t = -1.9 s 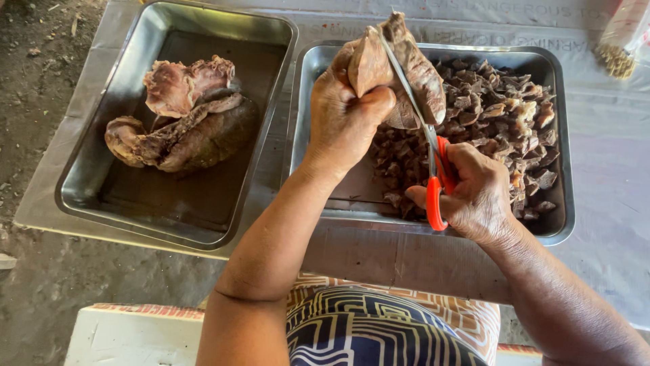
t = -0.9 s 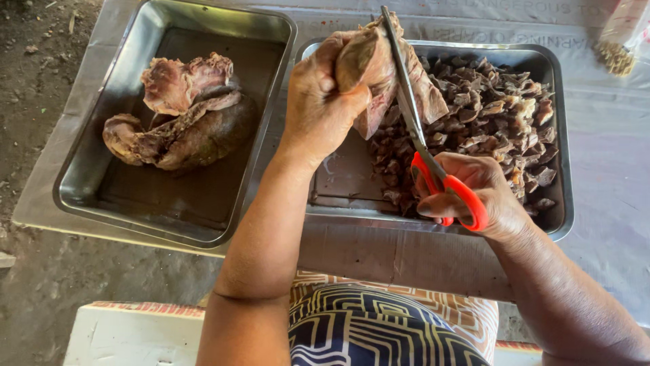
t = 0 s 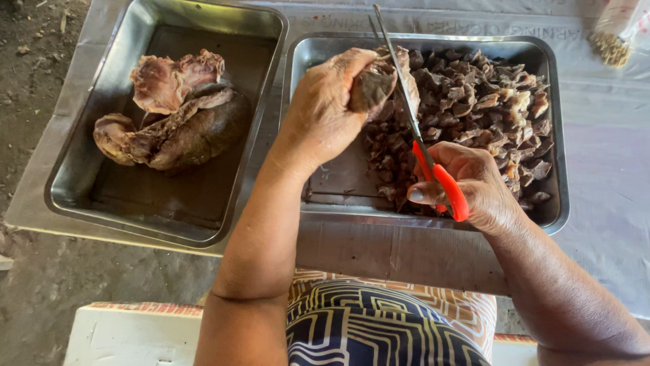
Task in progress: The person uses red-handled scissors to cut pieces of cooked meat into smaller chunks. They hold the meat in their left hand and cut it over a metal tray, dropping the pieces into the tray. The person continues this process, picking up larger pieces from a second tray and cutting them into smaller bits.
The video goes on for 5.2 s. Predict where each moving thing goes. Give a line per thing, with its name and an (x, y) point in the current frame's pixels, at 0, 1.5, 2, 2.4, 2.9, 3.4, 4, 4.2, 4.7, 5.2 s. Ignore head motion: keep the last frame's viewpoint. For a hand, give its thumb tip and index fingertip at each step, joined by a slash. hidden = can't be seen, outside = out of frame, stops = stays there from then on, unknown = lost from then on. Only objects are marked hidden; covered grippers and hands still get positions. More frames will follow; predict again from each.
red-handled scissors: (419, 140) (422, 124) (430, 131) (429, 130) (425, 132) (421, 140) (416, 141) (420, 141) (414, 139) (442, 129)
wedge-shaped chunk of cooked meat: (379, 83) (333, 32) (345, 35) (366, 51) (367, 60) (370, 74) (372, 85) (383, 97) (376, 97) (371, 92)
left hand: (379, 90)/(379, 60) (337, 58)/(322, 17) (352, 62)/(334, 10) (360, 75)/(358, 28) (356, 78)/(361, 28) (358, 89)/(369, 47) (359, 93)/(377, 54) (366, 111)/(391, 67) (364, 108)/(386, 75) (366, 96)/(381, 86)
right hand: (413, 196)/(419, 173) (408, 191)/(445, 146) (426, 182)/(455, 173) (410, 193)/(445, 153) (411, 190)/(444, 166) (414, 192)/(429, 165) (409, 201)/(423, 171) (409, 202)/(426, 167) (410, 202)/(419, 177) (423, 179)/(432, 165)

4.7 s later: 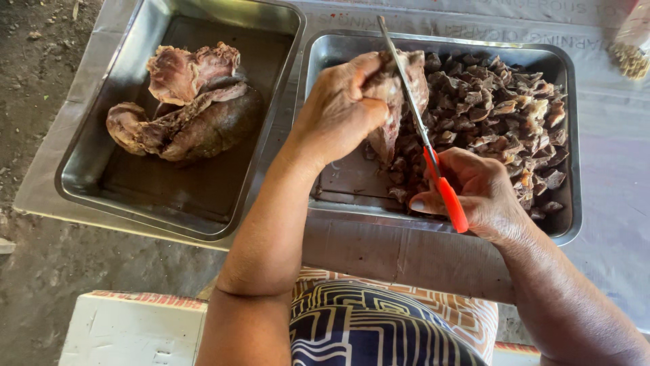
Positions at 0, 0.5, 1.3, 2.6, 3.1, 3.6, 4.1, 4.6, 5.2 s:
red-handled scissors: (427, 140) (456, 131) (448, 113) (436, 130) (432, 129) (425, 134) (435, 131) (439, 138) (429, 143)
wedge-shaped chunk of cooked meat: (392, 97) (387, 91) (350, 24) (373, 50) (380, 47) (380, 46) (382, 48) (397, 64) (394, 70)
left hand: (379, 107)/(403, 75) (381, 95)/(397, 86) (345, 44)/outside (363, 67)/(370, 26) (391, 74)/(388, 33) (379, 79)/(379, 31) (373, 60)/(364, 12) (393, 82)/(400, 63) (386, 84)/(397, 71)
right hand: (420, 204)/(430, 179) (434, 181)/(444, 167) (434, 174)/(474, 132) (430, 184)/(463, 173) (420, 189)/(443, 164) (422, 199)/(433, 177) (413, 196)/(446, 154) (418, 188)/(452, 162) (410, 202)/(432, 162)

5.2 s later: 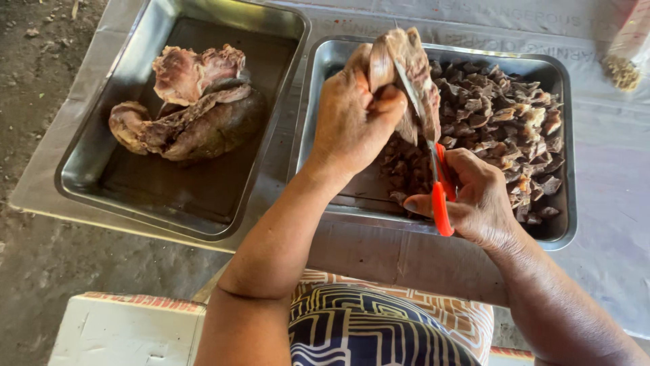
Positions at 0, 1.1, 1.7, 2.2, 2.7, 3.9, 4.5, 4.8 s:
red-handled scissors: (432, 148) (437, 147) (423, 144) (418, 150) (399, 168) (410, 152) (406, 155) (407, 161)
wedge-shaped chunk of cooked meat: (400, 76) (409, 92) (394, 101) (385, 90) (353, 58) (360, 59) (361, 57) (356, 54)
left hand: (392, 89)/(403, 77) (388, 101)/(402, 91) (386, 99)/(386, 95) (369, 87)/(372, 80) (327, 57)/(331, 37) (345, 67)/(342, 54) (349, 63)/(342, 52) (347, 60)/(337, 51)
right hand: (412, 206)/(434, 167) (418, 193)/(446, 177) (430, 203)/(430, 185) (439, 191)/(417, 191) (436, 200)/(408, 214) (469, 178)/(410, 193) (463, 182)/(404, 199) (463, 184)/(405, 199)

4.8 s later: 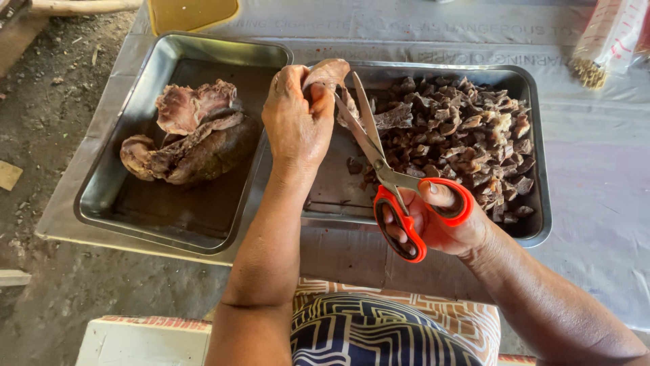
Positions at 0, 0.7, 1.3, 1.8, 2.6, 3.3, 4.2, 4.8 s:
red-handled scissors: (384, 170) (416, 148) (464, 134) (461, 123) (418, 144) (411, 152) (412, 148) (410, 154)
wedge-shaped chunk of cooked meat: (327, 77) (348, 104) (346, 197) stops
thin strip of cooked meat: hidden (374, 107) (357, 110) (350, 105) (341, 101) (347, 115) (356, 116) (354, 114)
left hand: (320, 84)/(310, 77) (340, 117)/(334, 105) (342, 110)/(336, 117) (341, 94)/(350, 80) (338, 108)/(336, 72) (344, 117)/(348, 79) (351, 115)/(359, 107) (346, 114)/(357, 111)
right hand: (434, 188)/(387, 206) (424, 185)/(416, 183) (440, 170)/(447, 155) (436, 174)/(443, 152) (413, 199)/(439, 162) (412, 187)/(437, 182) (421, 193)/(440, 167) (420, 197)/(439, 182)

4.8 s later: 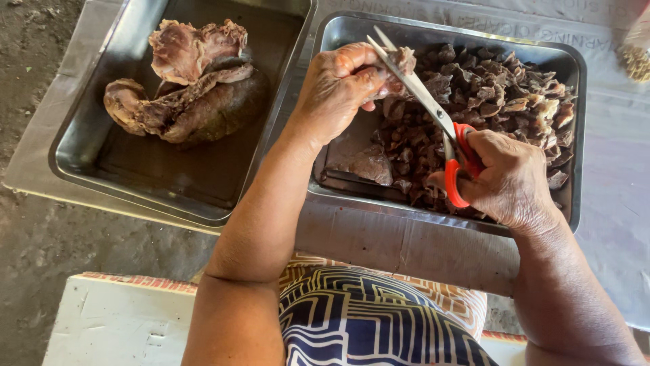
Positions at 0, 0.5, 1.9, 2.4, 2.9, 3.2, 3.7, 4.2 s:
red-handled scissors: (446, 124) (459, 112) (456, 119) (446, 125) (443, 127) (445, 127) (447, 120) (437, 125)
thin strip of cooked meat: (396, 70) (377, 55) (382, 58) (395, 75) (399, 79) (395, 91) (384, 75) (397, 74)
left hand: (388, 69)/(399, 67) (372, 46)/(377, 31) (380, 54)/(385, 40) (393, 69)/(401, 61) (392, 78)/(398, 70) (397, 81)/(399, 77) (377, 64)/(376, 50) (390, 69)/(391, 57)
right hand: (448, 172)/(473, 158) (436, 174)/(477, 151) (442, 183)/(471, 142) (449, 172)/(470, 148) (434, 188)/(466, 154) (442, 177)/(477, 167) (429, 184)/(464, 143) (430, 182)/(458, 165)

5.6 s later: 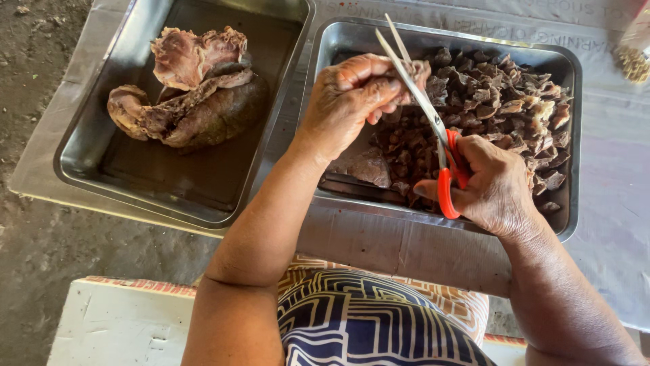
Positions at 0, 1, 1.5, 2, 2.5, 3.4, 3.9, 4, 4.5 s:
red-handled scissors: (439, 127) (442, 128) (438, 130) (438, 130) (434, 133) (439, 129) (440, 129) (440, 127) (466, 115)
thin strip of cooked meat: (408, 78) (398, 85) (397, 83) (399, 78) (390, 85) (414, 71) (419, 82) (397, 75) (386, 55)
left hand: (397, 80)/(409, 70) (400, 89)/(380, 22) (390, 82)/(376, 27) (393, 85)/(387, 42) (397, 86)/(397, 76) (399, 80)/(403, 69) (408, 94)/(410, 83) (401, 83)/(404, 69) (379, 60)/(380, 49)
right hand: (425, 186)/(457, 163) (431, 190)/(461, 143) (433, 191)/(467, 169) (438, 178)/(467, 171) (432, 183)/(460, 168) (423, 189)/(454, 168) (423, 186)/(456, 165) (426, 182)/(452, 164) (443, 175)/(473, 131)

